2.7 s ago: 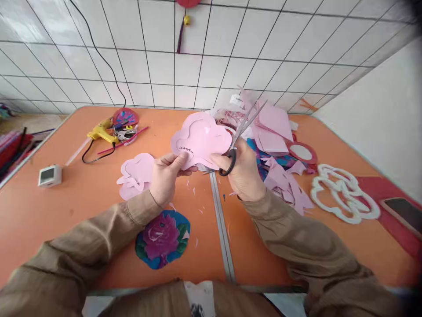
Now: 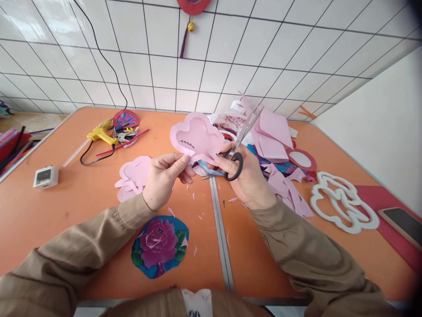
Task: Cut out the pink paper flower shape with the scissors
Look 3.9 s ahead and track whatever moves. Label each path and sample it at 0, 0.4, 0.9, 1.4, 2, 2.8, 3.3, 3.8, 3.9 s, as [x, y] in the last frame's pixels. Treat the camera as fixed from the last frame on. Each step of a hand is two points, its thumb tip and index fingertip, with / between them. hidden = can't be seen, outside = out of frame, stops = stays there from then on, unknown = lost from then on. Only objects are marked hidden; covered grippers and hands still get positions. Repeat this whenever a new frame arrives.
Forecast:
pink paper flower cutout: [197, 138] [199, 139] [199, 139] [197, 139] [198, 140] [192, 141] [191, 128] [199, 133] [201, 134]
black-handled scissors: [239, 143] [238, 145] [237, 144] [235, 146] [234, 148] [229, 147] [235, 175] [230, 190] [231, 191]
left hand: [191, 155]/[192, 170] [196, 159]/[193, 173] [196, 157]/[194, 170] [196, 161]/[195, 172] [202, 167]/[200, 176] [199, 161]/[197, 177] [189, 151]/[185, 164] [191, 157]/[191, 163] [191, 158]/[192, 163]
right hand: [212, 158]/[224, 152] [209, 160]/[223, 153] [207, 162]/[223, 152] [205, 163]/[219, 140] [208, 163]/[219, 138] [207, 165]/[216, 147] [225, 198]/[227, 191] [227, 210]/[225, 199] [229, 211]/[224, 192]

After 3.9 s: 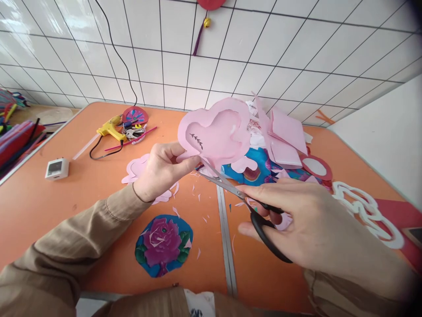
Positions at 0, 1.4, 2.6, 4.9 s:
pink paper flower cutout: [214, 134] [219, 144] [213, 146] [210, 155]
black-handled scissors: [241, 195] [240, 206] [238, 206] [239, 200]
left hand: [202, 158]/[202, 164] [203, 161]/[207, 167] [196, 164]/[201, 169] [201, 174]/[199, 182]
right hand: [238, 216]/[234, 196] [240, 213]/[256, 220] [236, 208]/[245, 211] [239, 221]/[272, 216]

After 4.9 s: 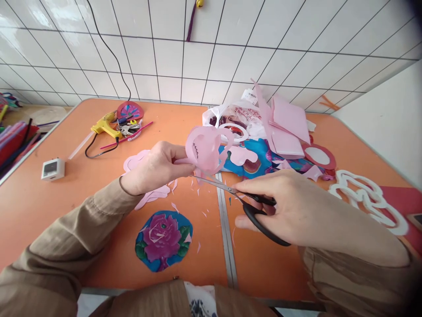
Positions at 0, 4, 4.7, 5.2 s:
pink paper flower cutout: [206, 149] [223, 198] [214, 199] [217, 203]
black-handled scissors: [237, 194] [232, 182] [219, 172] [221, 167]
left hand: [197, 170]/[195, 177] [194, 199]/[186, 206] [192, 192]/[185, 199] [194, 197]/[183, 197]
right hand: [237, 215]/[271, 210] [217, 198]/[224, 182] [216, 188]/[217, 182] [214, 189]/[217, 179]

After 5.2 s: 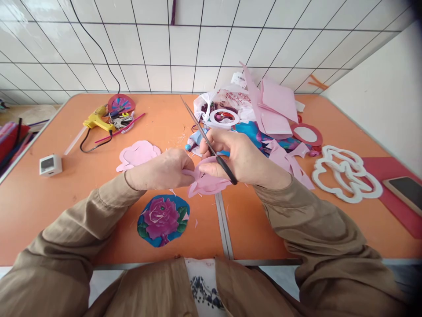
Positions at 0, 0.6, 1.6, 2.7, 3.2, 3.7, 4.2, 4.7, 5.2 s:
pink paper flower cutout: [208, 180] [208, 179] [214, 174] [217, 165] [217, 165] [216, 166] [216, 165] [216, 167] [216, 170]
black-handled scissors: [210, 145] [211, 144] [221, 129] [233, 121] [233, 120] [232, 121] [231, 121] [230, 122] [226, 126]
left hand: [188, 178]/[177, 177] [187, 177]/[177, 170] [202, 165]/[196, 170] [206, 165]/[205, 170] [204, 166]/[205, 170] [206, 163]/[204, 172] [204, 164]/[205, 171] [205, 164]/[204, 171] [209, 165]/[203, 173]
right hand: [205, 167]/[207, 156] [206, 161]/[207, 153] [215, 156]/[215, 143] [222, 148]/[225, 133] [223, 149]/[226, 133] [222, 147]/[223, 134] [220, 148]/[223, 134] [219, 148]/[222, 135] [219, 152]/[219, 139]

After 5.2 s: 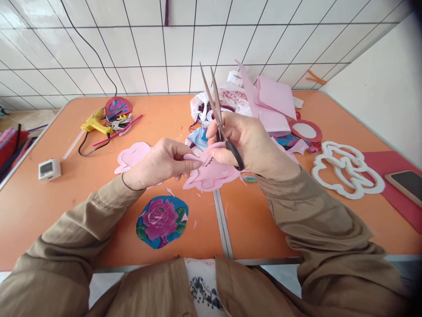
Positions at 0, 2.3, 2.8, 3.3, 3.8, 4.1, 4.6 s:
pink paper flower cutout: [211, 170] [196, 117] [200, 151] [203, 171] [203, 175] [200, 174] [205, 176]
black-handled scissors: [220, 126] [203, 162] hidden hidden hidden hidden hidden
left hand: [205, 165]/[199, 173] [176, 128]/[170, 148] [184, 159]/[175, 170] [189, 178]/[180, 188] [188, 181]/[180, 193] [186, 180]/[179, 192] [187, 180]/[188, 194]
right hand: [214, 152]/[213, 139] [204, 158]/[199, 150] unknown

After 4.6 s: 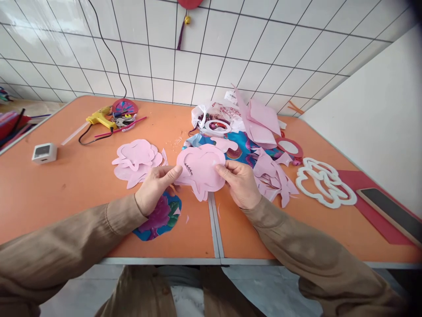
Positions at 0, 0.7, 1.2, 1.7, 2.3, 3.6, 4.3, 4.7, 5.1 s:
pink paper flower cutout: [202, 169] [198, 178] [196, 177] [196, 176] [199, 171] [200, 167] stops
left hand: [186, 166]/[184, 185] [189, 178]/[185, 180] [189, 177]/[183, 179] [192, 183]/[186, 178] [193, 187]/[190, 179] [191, 179]/[184, 185] [190, 188]/[187, 184] [190, 185]/[186, 183] [193, 188]/[189, 187]
right hand: [213, 165]/[214, 174] [209, 171]/[219, 181] [213, 169]/[213, 177] [212, 169]/[213, 178] [213, 167]/[216, 176] stops

